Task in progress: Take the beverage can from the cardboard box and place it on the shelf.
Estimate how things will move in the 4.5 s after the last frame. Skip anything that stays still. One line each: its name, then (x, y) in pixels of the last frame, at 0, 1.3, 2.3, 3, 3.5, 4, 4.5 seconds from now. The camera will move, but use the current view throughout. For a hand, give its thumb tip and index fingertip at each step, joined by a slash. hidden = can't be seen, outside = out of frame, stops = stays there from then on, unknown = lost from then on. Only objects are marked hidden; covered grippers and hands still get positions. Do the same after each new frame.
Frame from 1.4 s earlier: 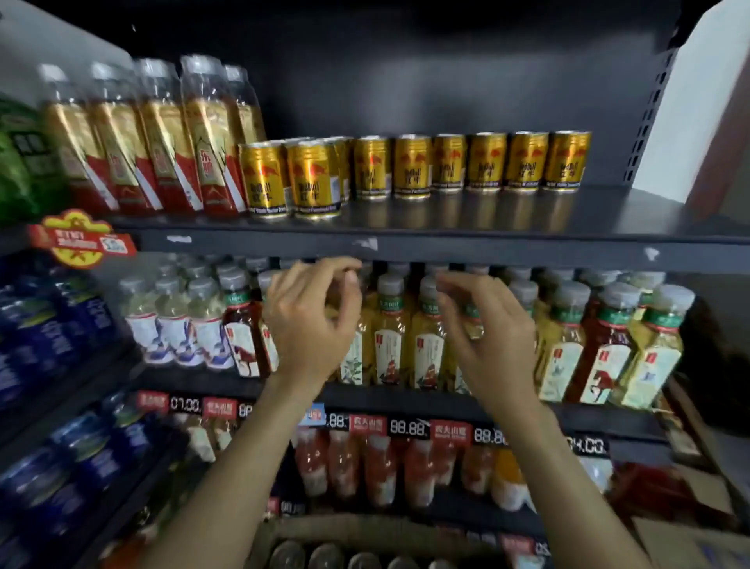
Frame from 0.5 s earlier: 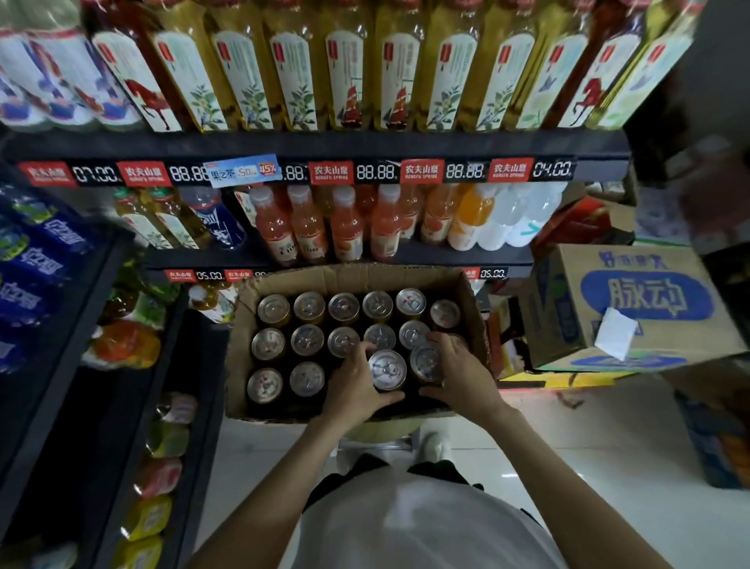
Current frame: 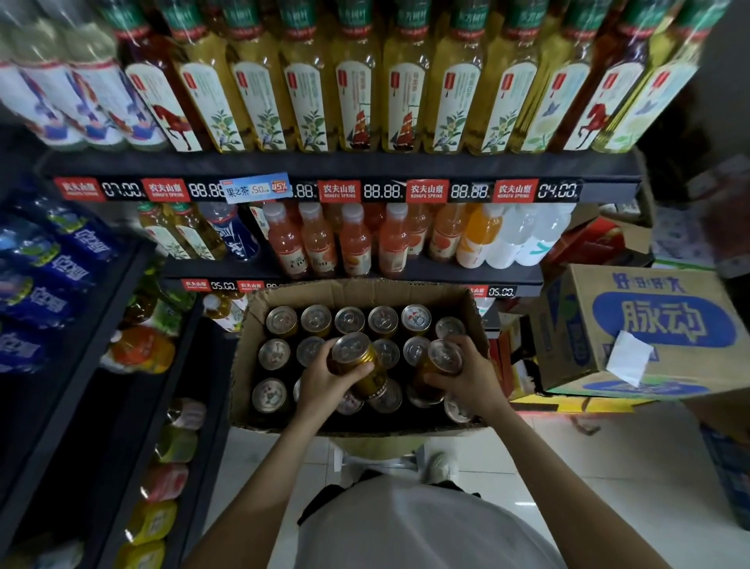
gold Red Bull can: (357, 363) outside outside outside outside stops
gold Red Bull can: (437, 370) outside outside outside outside outside outside
left hand: (374, 363)/(349, 340) outside outside outside outside outside (265, 361)/(257, 341)
right hand: (424, 377)/(445, 340) outside outside outside outside outside (350, 347)/(343, 323)

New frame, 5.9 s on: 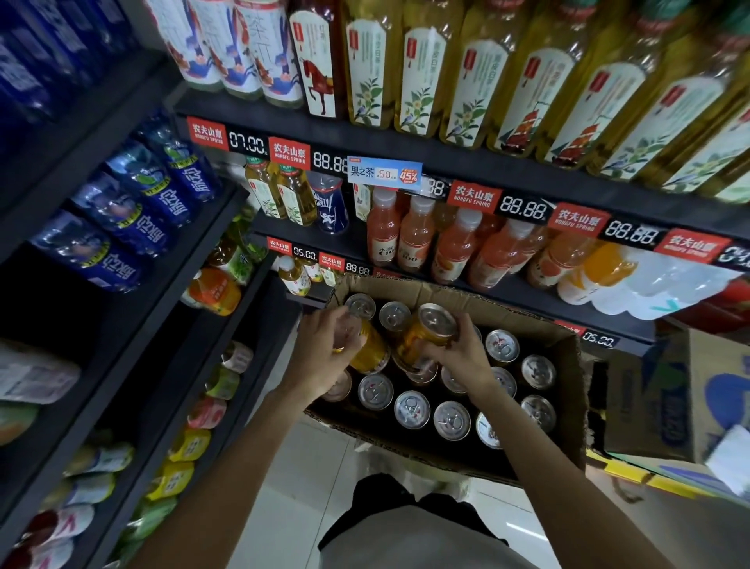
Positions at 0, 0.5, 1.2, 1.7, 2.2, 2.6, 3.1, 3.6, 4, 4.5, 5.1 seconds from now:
gold Red Bull can: (361, 344) (440, 322) hidden outside outside outside outside outside stops
gold Red Bull can: (425, 334) (530, 331) hidden hidden outside outside outside outside outside stops
left hand: (363, 333)/(347, 304) (459, 273)/(449, 267) unknown
right hand: (415, 346)/(436, 321) (533, 305)/(521, 277) unknown

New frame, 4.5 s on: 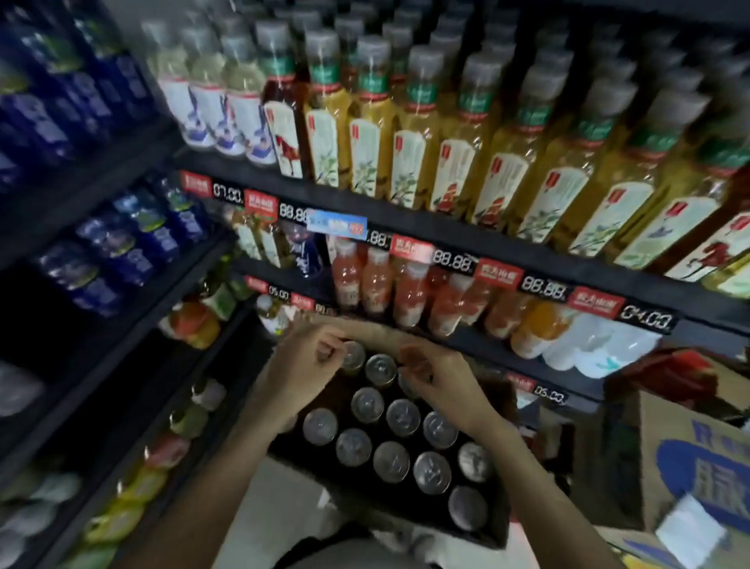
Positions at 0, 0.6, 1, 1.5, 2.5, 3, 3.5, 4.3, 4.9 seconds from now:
gold Red Bull can: (285, 420) (286, 420) (286, 421) (308, 344) outside outside outside outside outside
gold Red Bull can: (320, 426) (312, 426) (314, 413) (393, 354) outside outside outside outside outside
left hand: (343, 349)/(347, 338) (274, 449)/(291, 414) (277, 423)/(301, 397) (312, 321)/(320, 292) outside outside outside outside outside
right hand: (400, 368)/(394, 351) (310, 469)/(325, 425) (310, 443)/(327, 400) (399, 337)/(410, 318) outside outside outside outside outside

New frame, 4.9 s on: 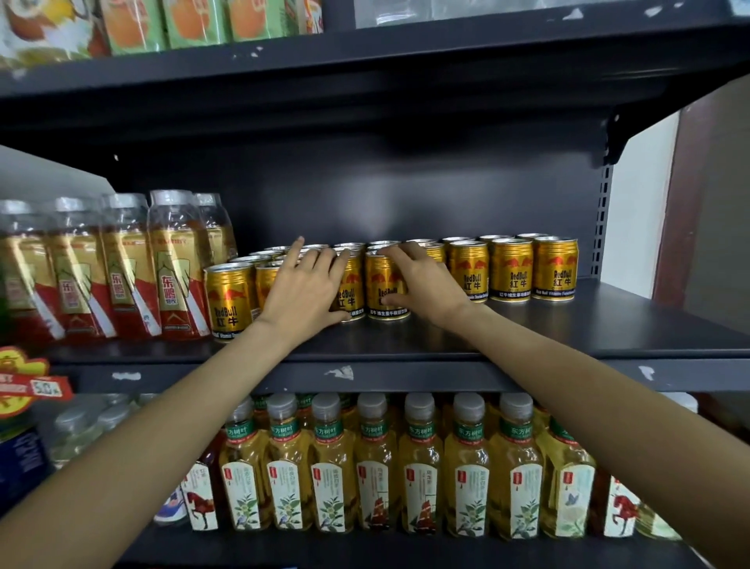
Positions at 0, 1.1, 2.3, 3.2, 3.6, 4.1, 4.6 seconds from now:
gold Red Bull can: outside outside outside (399, 512) (457, 293) (468, 297) (447, 286)
gold Red Bull can: outside outside outside outside (543, 292) (528, 295) (497, 283)
left hand: (348, 318)/(338, 251) outside outside (382, 435)/(392, 438) (465, 248)/(434, 238) (478, 272)/(445, 240) (460, 301)/(438, 244)
right hand: (383, 297)/(382, 246) outside outside (539, 501)/(495, 441) (534, 242)/(523, 240) (525, 270)/(515, 248) (477, 286)/(498, 248)

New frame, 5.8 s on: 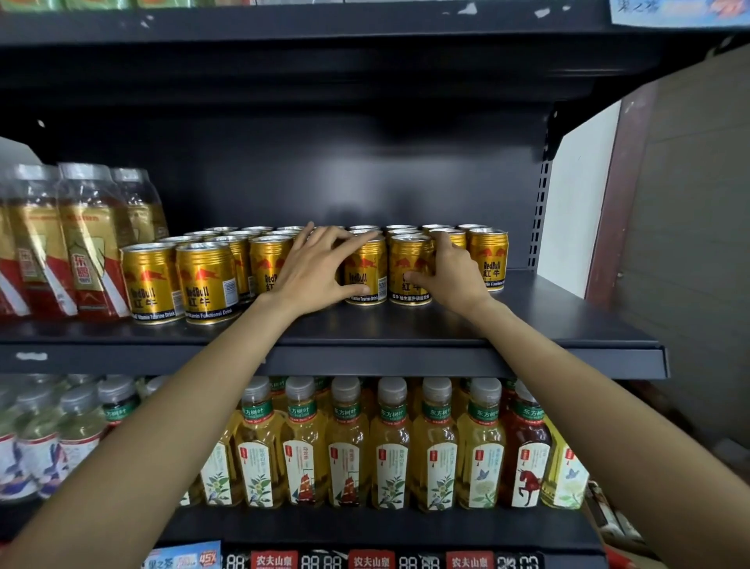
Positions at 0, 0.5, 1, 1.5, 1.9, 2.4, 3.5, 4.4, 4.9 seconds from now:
gold Red Bull can: hidden hidden hidden hidden outside outside (480, 268) (472, 269) (467, 270)
gold Red Bull can: outside outside outside outside outside outside (535, 263) (510, 271) (504, 270)
left hand: (370, 287)/(371, 226) (292, 338)/(299, 325) outside outside outside outside (504, 229)/(458, 211) (483, 284)/(476, 230) (473, 279)/(471, 229)
right hand: (406, 271)/(431, 232) (408, 332)/(414, 310) outside outside outside outside (532, 234)/(551, 216) (498, 275)/(527, 241) (499, 273)/(513, 239)

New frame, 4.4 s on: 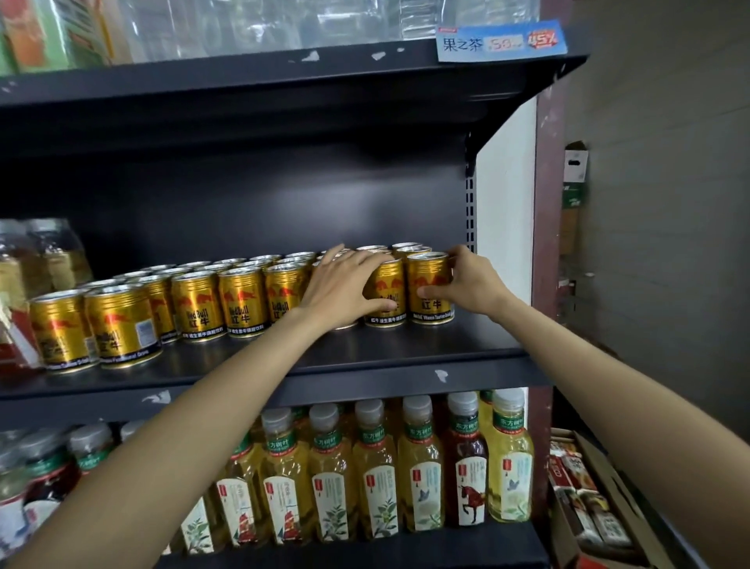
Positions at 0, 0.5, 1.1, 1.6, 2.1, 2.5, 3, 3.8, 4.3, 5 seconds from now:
gold Red Bull can: outside outside outside outside outside outside outside outside (400, 454) (478, 296)
gold Red Bull can: outside outside outside outside outside outside outside outside (572, 478) (513, 258)
left hand: (399, 302)/(391, 250) (392, 299)/(388, 250) (390, 300)/(382, 244) (269, 392)/(281, 374) outside outside outside outside (413, 421)/(383, 383) (499, 266)/(447, 251)
right hand: (415, 292)/(445, 257) (417, 290)/(433, 256) (413, 292)/(444, 241) (387, 413)/(380, 392) outside outside outside outside (571, 401)/(523, 396) (504, 244)/(503, 228)

